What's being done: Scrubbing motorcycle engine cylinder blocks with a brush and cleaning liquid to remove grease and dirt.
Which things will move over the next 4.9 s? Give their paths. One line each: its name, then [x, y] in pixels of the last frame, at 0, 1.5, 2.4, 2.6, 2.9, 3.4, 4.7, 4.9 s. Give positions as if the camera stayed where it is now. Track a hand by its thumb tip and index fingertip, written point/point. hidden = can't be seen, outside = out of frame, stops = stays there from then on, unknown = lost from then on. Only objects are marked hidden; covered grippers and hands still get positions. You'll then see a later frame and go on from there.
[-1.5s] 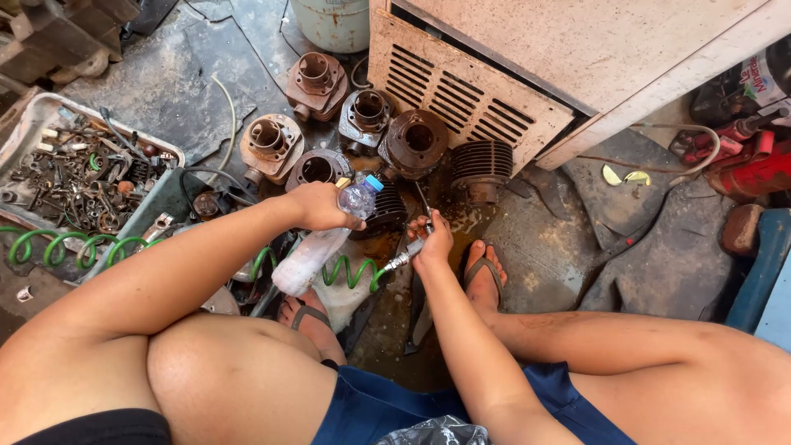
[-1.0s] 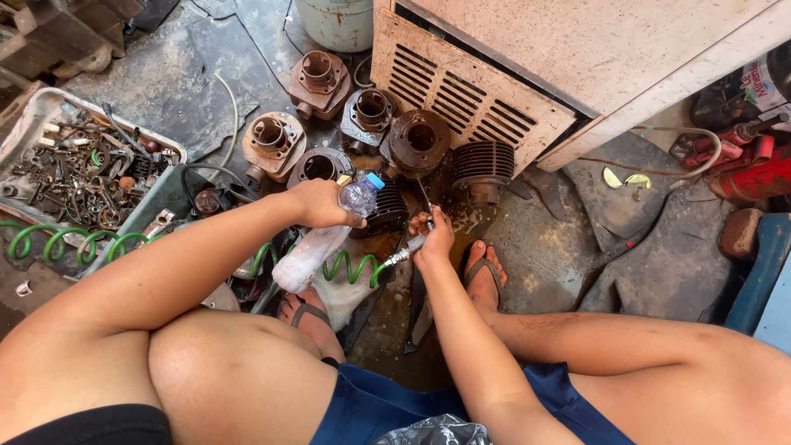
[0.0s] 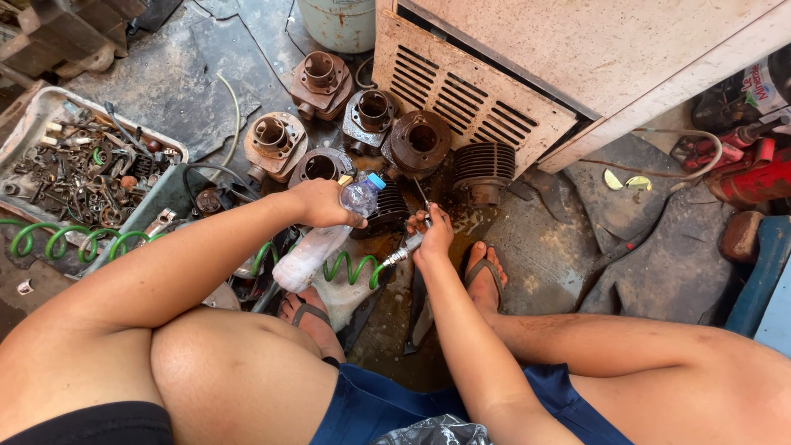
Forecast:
clear plastic bottle with blue cap: [326, 236] [327, 236] [326, 236] [327, 236] [326, 232] [328, 232] [310, 217] [316, 215]
metal air blow gun on green coiled hose: [420, 236] [428, 228] [428, 221] [429, 217] [424, 196] [425, 189] [417, 280] [406, 288]
small wooden-handled brush: [344, 180] [345, 182] [345, 182] [345, 181] [344, 176] [347, 178] [319, 163] [326, 161]
left hand: [373, 226]/[345, 211] [373, 226]/[343, 212] [373, 225]/[345, 210] [374, 225]/[346, 210] [374, 223]/[345, 207] [375, 223]/[350, 211] [349, 203]/[322, 191] [353, 209]/[323, 191]
right hand: [434, 206]/[431, 208] [445, 201]/[442, 203] [446, 191]/[442, 193] [446, 189]/[443, 189] [443, 165]/[439, 168] [446, 158]/[441, 162] [433, 249]/[431, 250] [414, 260]/[412, 260]

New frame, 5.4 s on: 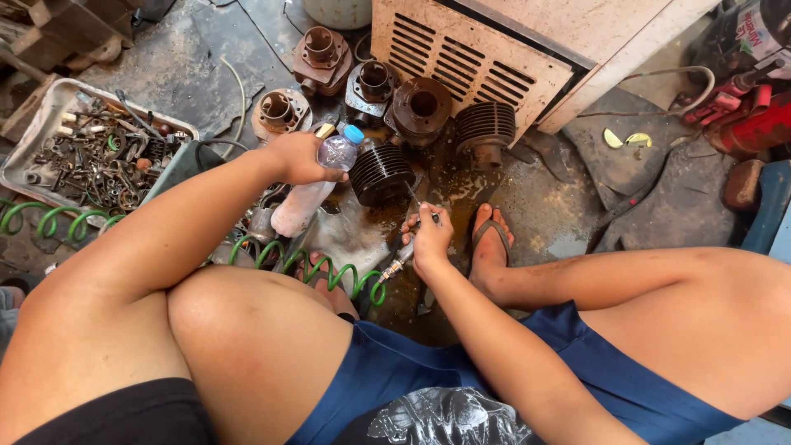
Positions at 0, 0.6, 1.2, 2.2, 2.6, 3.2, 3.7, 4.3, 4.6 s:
metal air blow gun on green coiled hose: [418, 239] [415, 236] [400, 246] [396, 246] [395, 245] [395, 245] [403, 252] stops
right hand: [424, 206]/[423, 206] [422, 204]/[421, 204] [405, 218]/[403, 216] [400, 218]/[399, 218] [397, 217]/[396, 217] [398, 216]/[397, 218] [408, 223]/[407, 227] [399, 220]/[400, 227] [401, 223]/[402, 230]

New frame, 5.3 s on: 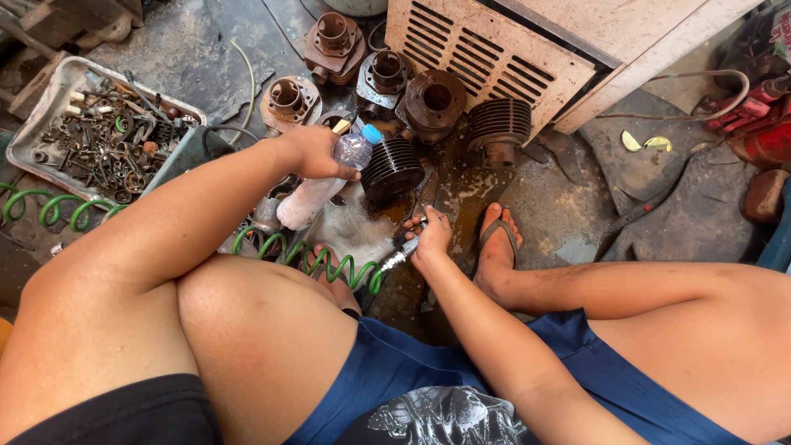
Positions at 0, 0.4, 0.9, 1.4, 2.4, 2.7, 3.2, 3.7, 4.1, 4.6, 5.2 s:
metal air blow gun on green coiled hose: [419, 236] [410, 243] [410, 242] [411, 240] [409, 242] [409, 242] [394, 243] [393, 243] [391, 244] [405, 242] [411, 230]
right hand: [429, 207]/[428, 212] [417, 215]/[417, 217] [417, 210]/[417, 213] [422, 210]/[421, 210] [414, 212]/[415, 214] [417, 212]/[417, 214] [396, 213]/[394, 210] [394, 215]/[391, 214] [389, 217]/[386, 215] [407, 217]/[407, 214] [414, 202]/[412, 199]

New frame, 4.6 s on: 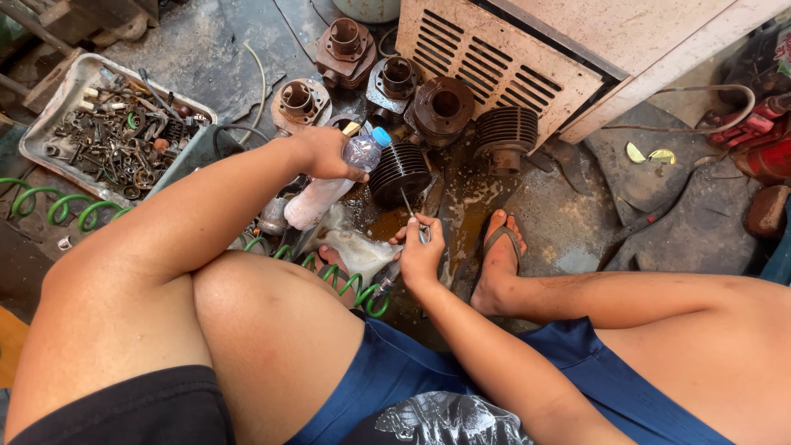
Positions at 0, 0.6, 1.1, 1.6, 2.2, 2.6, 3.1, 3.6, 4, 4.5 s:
clear plastic bottle with blue cap: [335, 180] [336, 180] [334, 181] [335, 180] [335, 181] [335, 181] [335, 181] [336, 179] [322, 171] [283, 141]
metal air blow gun on green coiled hose: [412, 246] [418, 234] [429, 234] [441, 228] [447, 228] [432, 246] [428, 245] [423, 244] [411, 220] [322, 117]
small wooden-handled brush: [350, 130] [352, 129] [350, 129] [351, 129] [351, 129] [350, 130] [351, 130] [352, 129] [328, 117] [276, 85]
left hand: [371, 176]/[343, 162] [373, 176]/[341, 162] [369, 180]/[341, 157] [369, 180]/[344, 159] [369, 180]/[340, 161] [371, 181]/[340, 161] [370, 182]/[341, 161] [372, 181]/[340, 161] [354, 168]/[324, 155] unknown
right hand: [415, 221]/[414, 218] [423, 206]/[420, 203] [433, 204]/[432, 203] [448, 198]/[447, 195] [454, 200]/[454, 202] [438, 219]/[438, 220] [433, 221]/[432, 223] [427, 217]/[427, 218] [409, 187]/[410, 181] [307, 77]/[308, 74]

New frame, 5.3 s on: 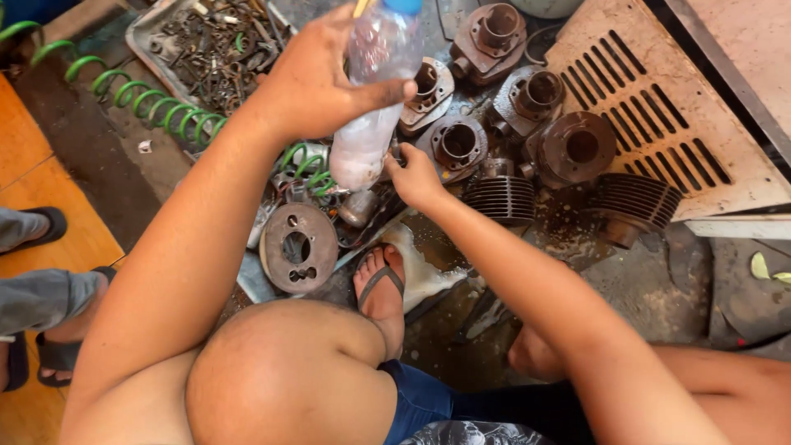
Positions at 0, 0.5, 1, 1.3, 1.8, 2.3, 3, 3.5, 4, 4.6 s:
clear plastic bottle with blue cap: [373, 93] [516, 133] [505, 240] [474, 211] [448, 204] [436, 203] [429, 205] [430, 205] [435, 219] [451, 220]
small wooden-handled brush: [361, 7] [551, 43] [535, 199] [484, 162] [440, 156] [425, 158] [419, 161] [421, 158] [435, 172] [454, 174]
dark finned engine cylinder block: [499, 198] [499, 198] [499, 198] [501, 205] [495, 206] [497, 200] [496, 217] [498, 215] stops
left hand: [417, 87]/[398, 48] [548, 167]/[558, 108] [523, 267]/[518, 231] [494, 225]/[488, 194] [469, 206]/[458, 189] [457, 204]/[444, 188] [448, 205]/[436, 188] [449, 203]/[437, 184] [454, 222]/[444, 198] [475, 227]/[464, 200]
right hand: [386, 154]/[389, 161] [557, 116]/[530, 117] [546, 226]/[548, 191] [523, 231]/[529, 173] [510, 234]/[516, 168] [511, 219]/[516, 162] [509, 209]/[525, 196] [514, 209]/[534, 203] [523, 218]/[552, 206] [524, 207]/[543, 190]

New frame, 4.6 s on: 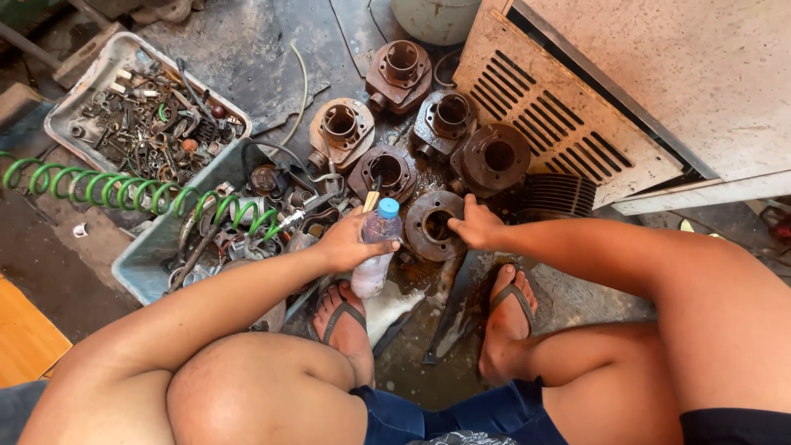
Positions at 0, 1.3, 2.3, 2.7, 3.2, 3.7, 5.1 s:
clear plastic bottle with blue cap: [377, 246] [464, 285] [429, 202] [432, 185] [408, 193] [378, 231] [374, 225]
small wooden-handled brush: [371, 201] [492, 229] [542, 207] [542, 212] [539, 181] [526, 125] [533, 154]
left hand: [398, 248]/[389, 224] [483, 314]/[480, 272] [483, 192]/[443, 178] [488, 181]/[444, 164] [449, 182]/[421, 167] [401, 221]/[382, 208] [398, 210]/[372, 204]
right hand: [451, 218]/[468, 199] [473, 231]/[457, 231] [555, 199]/[541, 201] [551, 204]/[537, 206] [540, 177]/[533, 176] [513, 125]/[511, 129] [530, 153]/[528, 160]

